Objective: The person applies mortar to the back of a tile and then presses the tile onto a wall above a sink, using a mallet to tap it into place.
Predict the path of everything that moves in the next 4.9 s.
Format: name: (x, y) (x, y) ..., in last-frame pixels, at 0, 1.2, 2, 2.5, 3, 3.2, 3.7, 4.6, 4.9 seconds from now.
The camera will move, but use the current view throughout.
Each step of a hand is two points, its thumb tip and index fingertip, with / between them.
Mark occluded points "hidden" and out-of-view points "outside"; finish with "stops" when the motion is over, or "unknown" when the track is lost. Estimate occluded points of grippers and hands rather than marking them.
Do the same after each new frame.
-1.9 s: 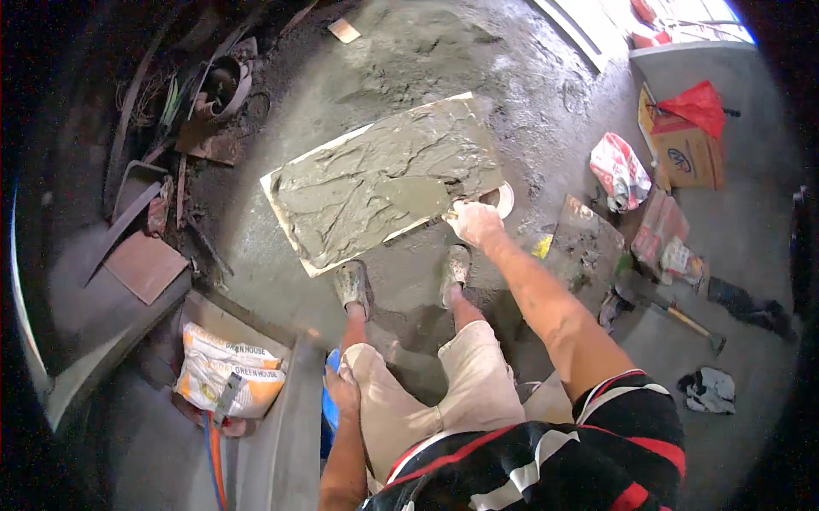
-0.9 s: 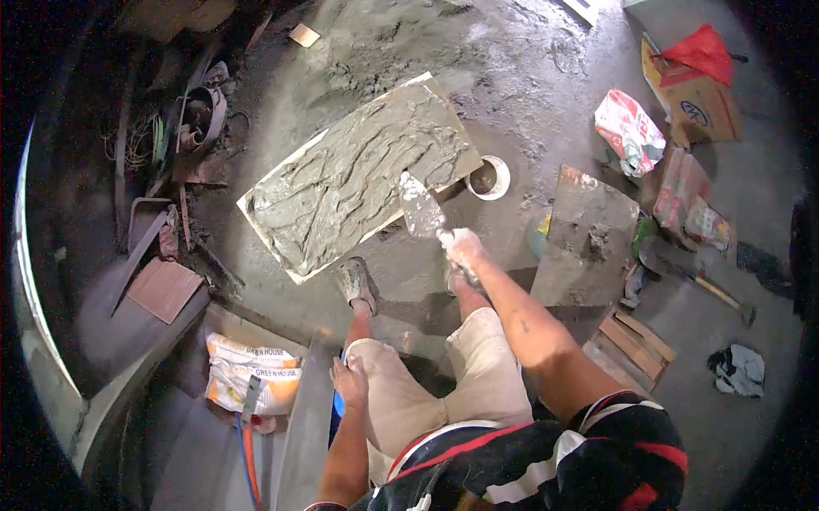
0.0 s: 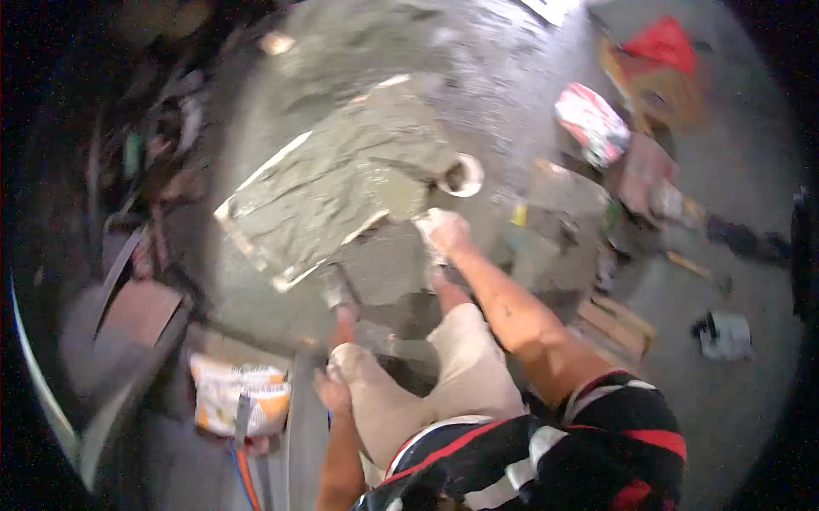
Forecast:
pointed mortar trowel: (403, 197) (553, 255) (583, 268) (374, 208) (359, 199) (362, 192) (338, 213) (385, 177) (417, 195)
left hand: (334, 368)/(319, 371) (341, 327)/(316, 326) (340, 346)/(320, 347) (310, 364)/(298, 366) (301, 384)/(296, 388) (303, 380)/(298, 383) (305, 372)/(297, 376) (313, 349)/(301, 353) (314, 348)/(304, 353)
right hand: (418, 220)/(430, 220) (554, 272)/(552, 283) (578, 280)/(569, 285) (398, 242)/(410, 238) (384, 218)/(398, 211) (384, 218)/(398, 214) (355, 236)/(361, 240) (399, 204)/(408, 213) (430, 222)/(442, 220)

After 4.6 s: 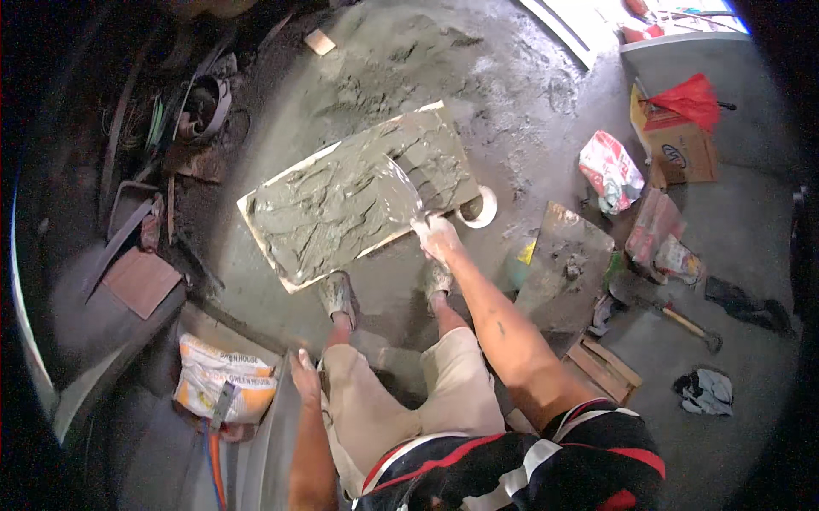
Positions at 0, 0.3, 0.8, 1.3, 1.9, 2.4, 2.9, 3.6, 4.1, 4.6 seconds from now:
large white ribbed tile: (358, 194) (358, 194) (358, 194) (358, 194) (358, 194) (358, 194) (358, 194) (375, 203) (329, 223) (220, 206)
pointed mortar trowel: (402, 198) (430, 221) (411, 233) (345, 233) (315, 247) (510, 276) (564, 307) hidden hidden hidden
left hand: (303, 351)/(291, 353) (305, 351)/(294, 353) (311, 344)/(297, 346) (311, 353)/(301, 354) (304, 359)/(296, 363) (306, 347)/(296, 347) (294, 332)/(283, 332) (258, 232)/(272, 227) (180, 281)/(197, 258) (61, 332)/(49, 255)
right hand: (412, 226)/(419, 236) (438, 248)/(451, 248) (428, 260)/(437, 263) (351, 252)/(353, 266) (327, 277)/(339, 281) (495, 298)/(495, 303) (557, 316)/(554, 318) (488, 176)/(482, 178) (508, 158)/(496, 162) (421, 94)/(409, 107)

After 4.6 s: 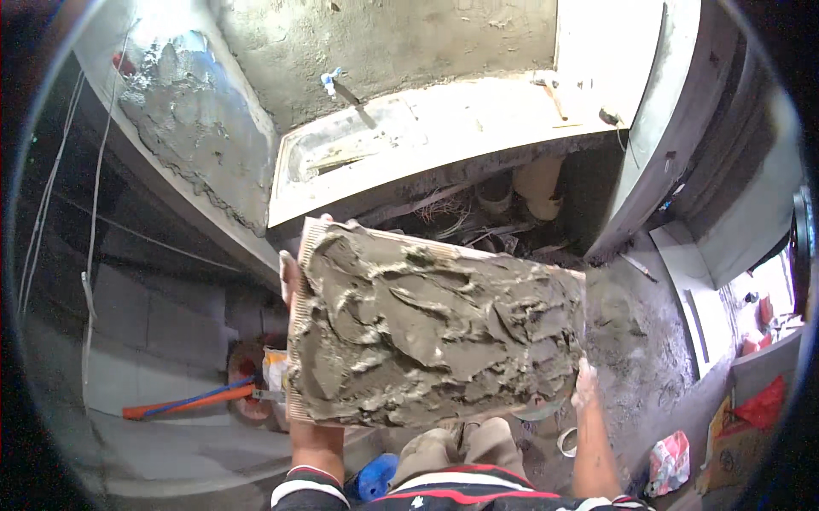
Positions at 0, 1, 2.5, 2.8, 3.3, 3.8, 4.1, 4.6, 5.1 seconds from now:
large white ribbed tile: (438, 330) (362, 254) (210, 180) (213, 161) (212, 142) (213, 121) (216, 105) (223, 94) (231, 90)
left hand: (286, 245)/(339, 214) (194, 332)/(199, 277) (163, 168)/(132, 225) (169, 113)/(126, 177) (184, 80)/(136, 130) (189, 53)/(152, 84) (189, 43)/(157, 69) (188, 41)/(164, 62) (192, 28)/(178, 38)
right hand: (583, 356)/(569, 361) (529, 114)/(491, 117) (335, 123)/(315, 143) (335, 139)/(316, 153) (329, 149)/(313, 162) (325, 147)/(312, 161) (326, 144)/(317, 158) (327, 140)/(321, 152) (329, 144)/(318, 152)

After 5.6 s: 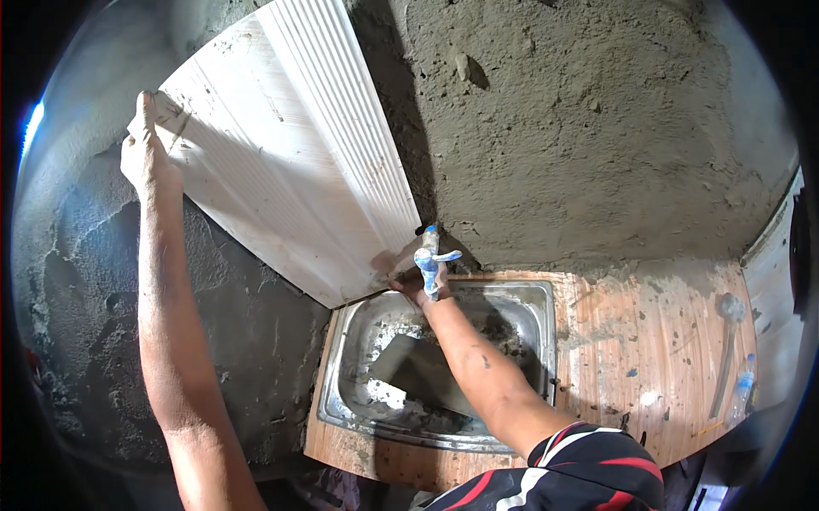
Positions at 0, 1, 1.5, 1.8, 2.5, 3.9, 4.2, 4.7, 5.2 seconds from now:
large white ribbed tile: (297, 160) (307, 171) (308, 171) (308, 168) (315, 173) (330, 159) (331, 166) (330, 169) (331, 173)
left hand: (147, 95)/(153, 117) (139, 118)/(155, 115) (143, 119)/(159, 114) (145, 119)/(161, 113) (150, 107)/(174, 107) (177, 66)/(190, 83) (177, 66)/(183, 68) (201, 46)/(210, 64) (205, 47)/(210, 67)
right hand: (431, 246)/(413, 251) (438, 242)/(428, 239) (442, 239)/(431, 240) (446, 250)/(432, 247) (404, 158)/(425, 152) (400, 155)/(419, 157) (398, 140)/(422, 152) stops

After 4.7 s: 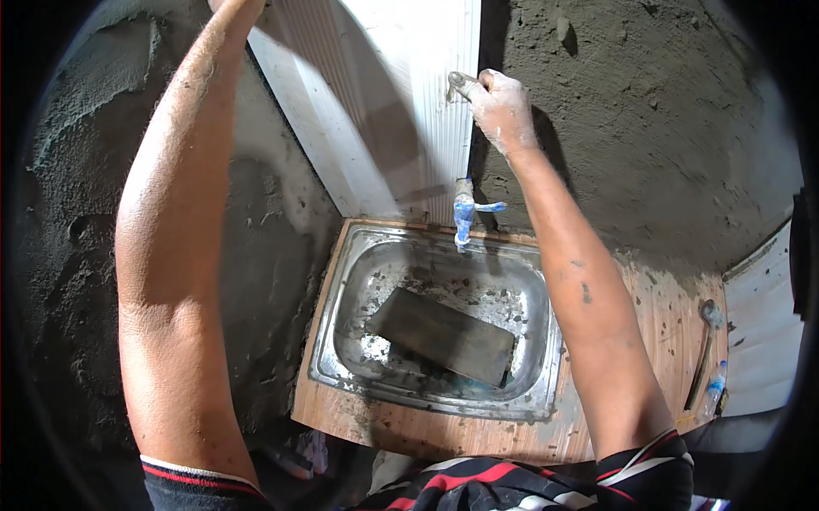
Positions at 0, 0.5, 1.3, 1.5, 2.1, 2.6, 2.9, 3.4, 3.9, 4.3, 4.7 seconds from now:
large white ribbed tile: (377, 92) (376, 97) (377, 102) (376, 106) (378, 110) (375, 94) (373, 85) (363, 79) (363, 82) (379, 102) (377, 107)
wooden-handled rubber mallet: (704, 345) (704, 345) (704, 345) (704, 345) (704, 345) (704, 345) (704, 345) (705, 336) (702, 326) (651, 306) (465, 307)
right hand: (454, 75)/(478, 99) (457, 78)/(475, 96) (454, 126)/(476, 139) (459, 136)/(475, 143) (491, 154)/(493, 154) (603, 379)/(614, 360) (669, 381)/(683, 373) (692, 363)/(701, 365) (697, 346)/(703, 349) (667, 332)/(673, 329) (492, 315)/(514, 302)

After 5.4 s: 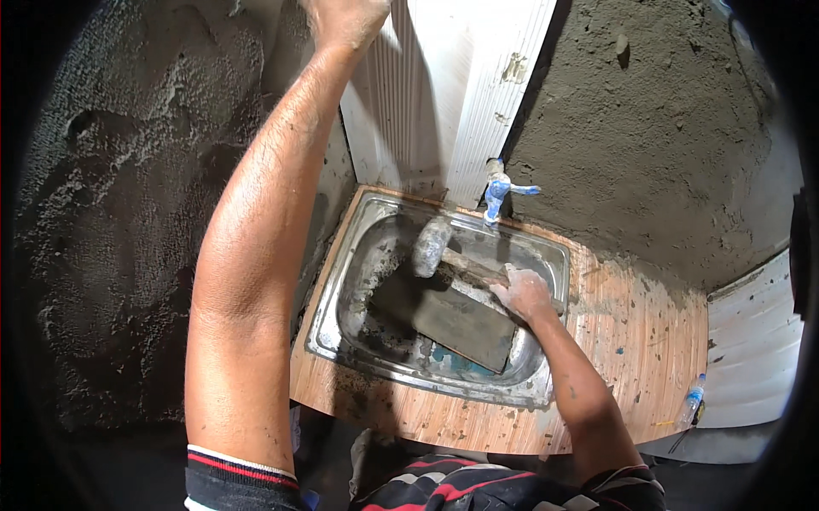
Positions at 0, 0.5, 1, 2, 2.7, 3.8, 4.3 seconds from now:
wooden-handled rubber mallet: (468, 264) (479, 288) (483, 290) (483, 290) (483, 290) (484, 290) (470, 269)
left hand: outside (381, 76)/(339, 83) (367, 137)/(348, 143) (370, 142)/(352, 146) (360, 155)/(353, 146) outside unknown
right hand: (490, 285)/(507, 270) (495, 304)/(513, 302) (533, 267)/(535, 261) (510, 104)/(517, 110) (509, 105)/(516, 110) (504, 310)/(516, 298) (486, 290)/(499, 286)

